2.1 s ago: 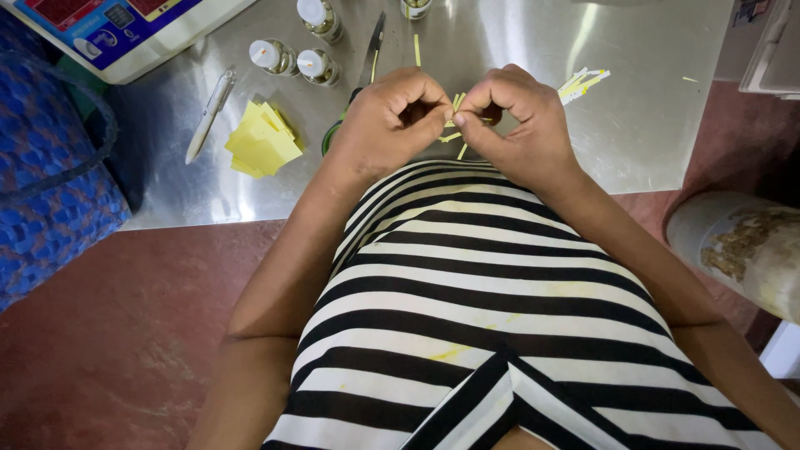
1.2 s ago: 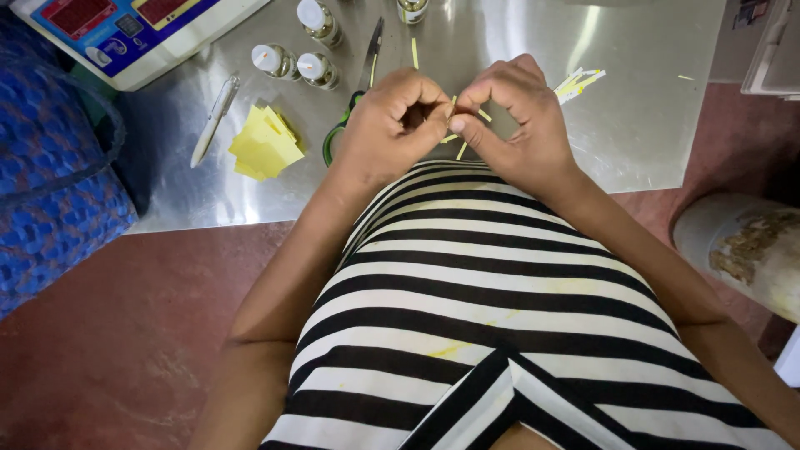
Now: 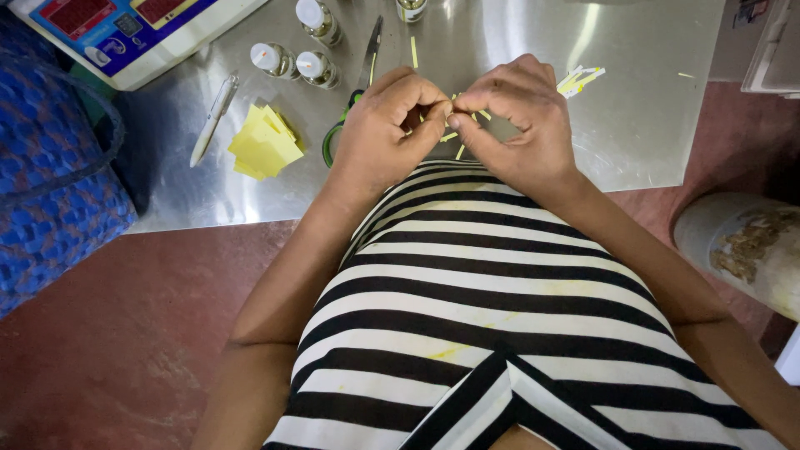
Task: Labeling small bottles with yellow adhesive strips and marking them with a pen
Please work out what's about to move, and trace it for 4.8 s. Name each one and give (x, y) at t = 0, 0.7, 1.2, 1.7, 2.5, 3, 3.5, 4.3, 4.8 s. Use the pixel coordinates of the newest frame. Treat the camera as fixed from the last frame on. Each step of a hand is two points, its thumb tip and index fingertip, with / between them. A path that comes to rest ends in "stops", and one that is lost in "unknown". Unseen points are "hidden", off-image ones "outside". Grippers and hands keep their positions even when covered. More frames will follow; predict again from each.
yellow and white adhesive strip: (451, 109) (454, 103) (448, 102) (475, 90) (415, 85) (302, 74) (240, 122) (442, 139) (501, 165)
small white-capped bottle: (318, 21) (318, 21) (318, 21) (318, 21) (318, 21) (318, 21) (318, 24) (498, 110) (518, 126)
left hand: (443, 109)/(439, 119) (444, 110)/(442, 115) (412, 109)/(407, 104) (461, 111)/(467, 88) (414, 93)/(408, 84) (290, 75)/(293, 80) (234, 114)/(231, 124) (443, 127)/(442, 143) (510, 163)/(501, 159)
right hand: (452, 112)/(460, 120) (458, 105)/(459, 117) (475, 101)/(477, 115) (487, 99)/(490, 97) (422, 97)/(421, 90) (370, 54)/(355, 32) (345, 30)/(313, 1) (509, 126)/(476, 85) (519, 200)/(489, 101)

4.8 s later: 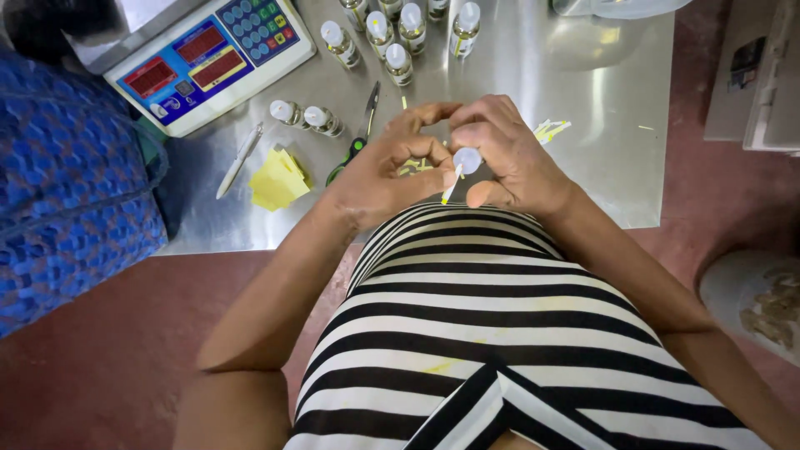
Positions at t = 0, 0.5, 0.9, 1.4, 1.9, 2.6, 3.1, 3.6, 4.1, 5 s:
yellow and white adhesive strip: (451, 185) (462, 183) (461, 184) (455, 185) (448, 184) (452, 187) (457, 186) (459, 188) (464, 175) (482, 115)
small white-capped bottle: (469, 156) (475, 156) (476, 150) (472, 148) (466, 150) (473, 145) (477, 141) (478, 142) (476, 146) (465, 162)
left hand: (457, 182)/(453, 181) (468, 178)/(466, 173) (463, 175)/(456, 182) (460, 171)/(451, 180) (451, 173)/(447, 180) (459, 172)/(448, 182) (462, 171)/(450, 180) (463, 173)/(450, 183) (461, 160)/(460, 169) (456, 166)/(445, 89)
right hand: (469, 214)/(447, 137) (473, 202)/(451, 138) (483, 181)/(462, 143) (469, 170)/(457, 145) (477, 175)/(450, 146) (469, 166)/(459, 144) (474, 165)/(460, 142) (476, 166)/(464, 147) (475, 153)/(461, 143) (482, 149)/(458, 114)

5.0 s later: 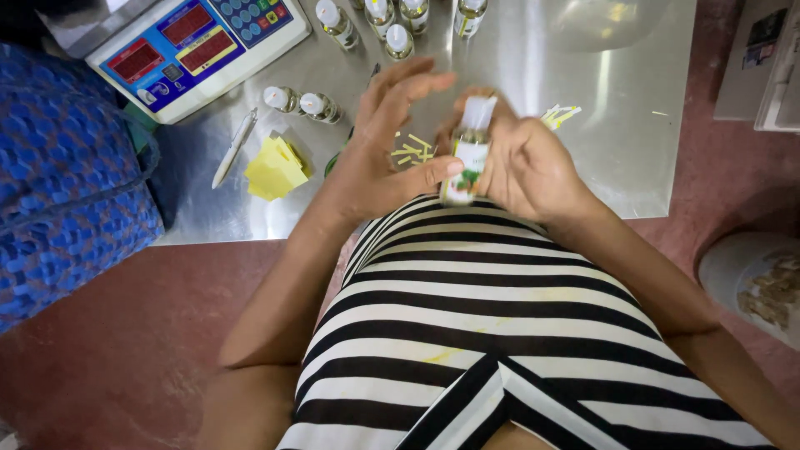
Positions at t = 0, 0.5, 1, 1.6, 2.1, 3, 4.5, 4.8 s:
yellow and white adhesive strip: (488, 108) (461, 129) (456, 126) hidden hidden hidden hidden hidden
small white-capped bottle: (469, 156) (453, 193) (461, 189) (491, 194) (513, 193) (466, 205) (239, 55) (302, 43)
left hand: (460, 166)/(449, 82) (441, 155)/(449, 134) (442, 150)/(446, 126) (457, 156)/(458, 137) (482, 153)/(474, 149) (448, 171)/(430, 153) (227, 59)/(201, 41) (300, 45)/(290, 23)
right hand: (487, 144)/(461, 106) (459, 167)/(437, 144) (462, 156)/(443, 129) (480, 156)/(452, 152) (499, 158)/(470, 158) (460, 176)/(438, 145) (446, 147)/(438, 111) (450, 165)/(443, 150)

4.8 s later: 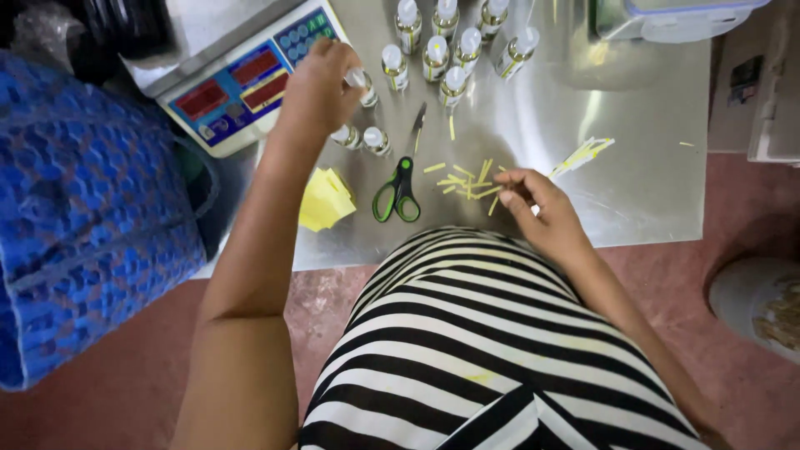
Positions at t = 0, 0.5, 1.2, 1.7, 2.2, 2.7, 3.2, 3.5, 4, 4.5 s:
clear container lid with blue handle: (691, 11) (691, 11) (691, 11) (691, 11) outside outside outside outside outside outside
left hand: (360, 89)/(353, 71) (322, 76)/(313, 78) (532, 221)/(532, 194) (550, 216)/(546, 213) (551, 196)/(544, 196) (553, 191)/(546, 196) (554, 194)/(546, 197) (550, 194)/(542, 201) (551, 194)/(541, 198) (516, 198)/(510, 195)
right hand: (504, 195)/(496, 181) (539, 193)/(537, 177) (592, 171)/(602, 127) (675, 62)/outside (721, 28)/outside outside outside (725, 17)/(731, 8) (700, 41)/(717, 20) (607, 146)/(609, 129)

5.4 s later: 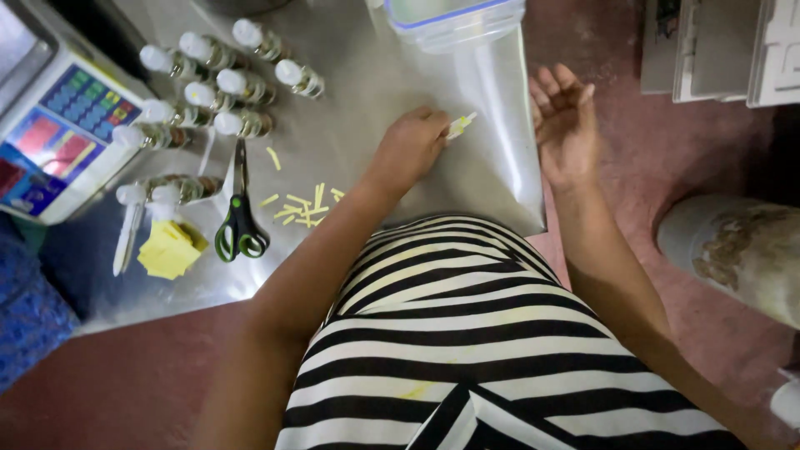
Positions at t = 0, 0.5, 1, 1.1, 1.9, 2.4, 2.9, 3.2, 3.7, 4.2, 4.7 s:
clear container lid with blue handle: (452, 13) (452, 13) (452, 13) (452, 13) (452, 13) (452, 13) (452, 13) outside outside outside outside
bunch of long yellow and white paper strips: (459, 126) (493, 107) (513, 104) (510, 105) (507, 106) (508, 108) (541, 80) (509, 97) hidden hidden hidden
left hand: (445, 141)/(439, 137) (476, 128)/(469, 94) (491, 120)/(491, 107) (488, 126)/(483, 109) (485, 121)/(485, 114) (450, 121)/(444, 117) (447, 74)/(447, 21) (430, 39)/(454, 19) outside (448, 40)/(454, 24) (448, 150)/(446, 118)
right hand: (591, 89)/(558, 72) (537, 85)/(538, 67) (514, 108)/(522, 82) (516, 109)/(522, 84) (508, 104)/(516, 92) (528, 107)/(530, 101) (554, 84)/(557, 83) (518, 97)/(520, 95) outside (499, 101)/(524, 63) (432, 138)/(431, 157)

